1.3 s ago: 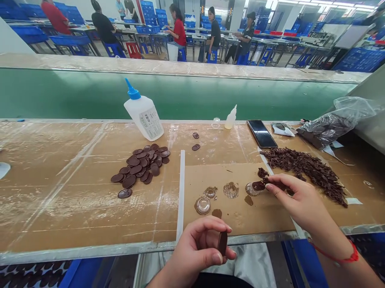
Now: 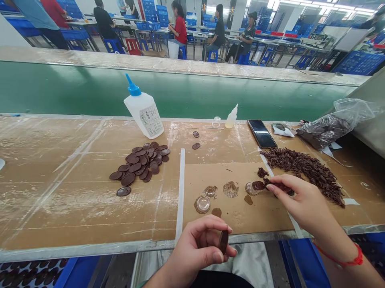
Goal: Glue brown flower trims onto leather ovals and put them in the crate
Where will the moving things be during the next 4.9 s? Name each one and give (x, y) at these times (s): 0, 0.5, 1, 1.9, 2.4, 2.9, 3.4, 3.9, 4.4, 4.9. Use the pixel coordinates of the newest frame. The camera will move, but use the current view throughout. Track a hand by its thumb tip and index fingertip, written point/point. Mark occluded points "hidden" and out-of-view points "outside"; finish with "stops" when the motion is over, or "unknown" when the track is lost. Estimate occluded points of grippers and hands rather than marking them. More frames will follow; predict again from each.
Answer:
brown leather oval: (224, 242) (224, 243) (227, 246) (237, 246) (237, 244) (238, 244) (238, 243) (237, 242) (237, 247) (233, 246)
brown flower trim: (266, 183) (263, 184) (268, 186) (255, 237) (248, 243) (248, 245) (247, 242) (246, 243) (244, 250) (240, 249)
left hand: (224, 261)/(225, 230) (226, 265)/(225, 230) (232, 272)/(228, 234) (246, 271)/(234, 233) (246, 269)/(233, 233) (252, 269)/(236, 234) (254, 268)/(236, 232) (251, 269)/(236, 234) (248, 277)/(235, 242) (244, 279)/(232, 245)
right hand: (271, 185)/(267, 184) (270, 187)/(266, 184) (273, 190)/(271, 187) (257, 241)/(245, 233) (251, 246)/(245, 243) (249, 251)/(241, 246) (250, 248)/(242, 241) (249, 251)/(241, 240) (251, 255)/(246, 251) (245, 252)/(240, 248)

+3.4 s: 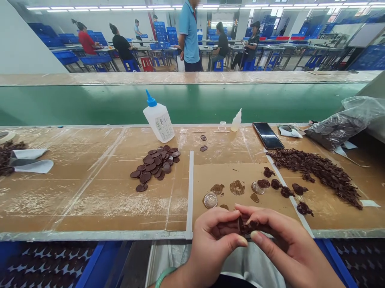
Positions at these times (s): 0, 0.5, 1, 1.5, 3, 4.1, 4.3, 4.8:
brown leather oval: (241, 226) (240, 227) (239, 230) (236, 229) (238, 233) stops
brown flower trim: (250, 228) (248, 229) (246, 233) (243, 232) (244, 236) stops
left hand: (254, 246)/(239, 217) (251, 248)/(239, 219) (249, 254)/(238, 225) (245, 255)/(235, 227) (249, 258)/(237, 232) stops
right hand: (252, 232)/(245, 228) (251, 235)/(245, 226) (253, 238)/(247, 232) (248, 236)/(242, 231) (249, 239)/(240, 234) (248, 241)/(241, 233) (248, 240)/(241, 236) (250, 242)/(245, 238)

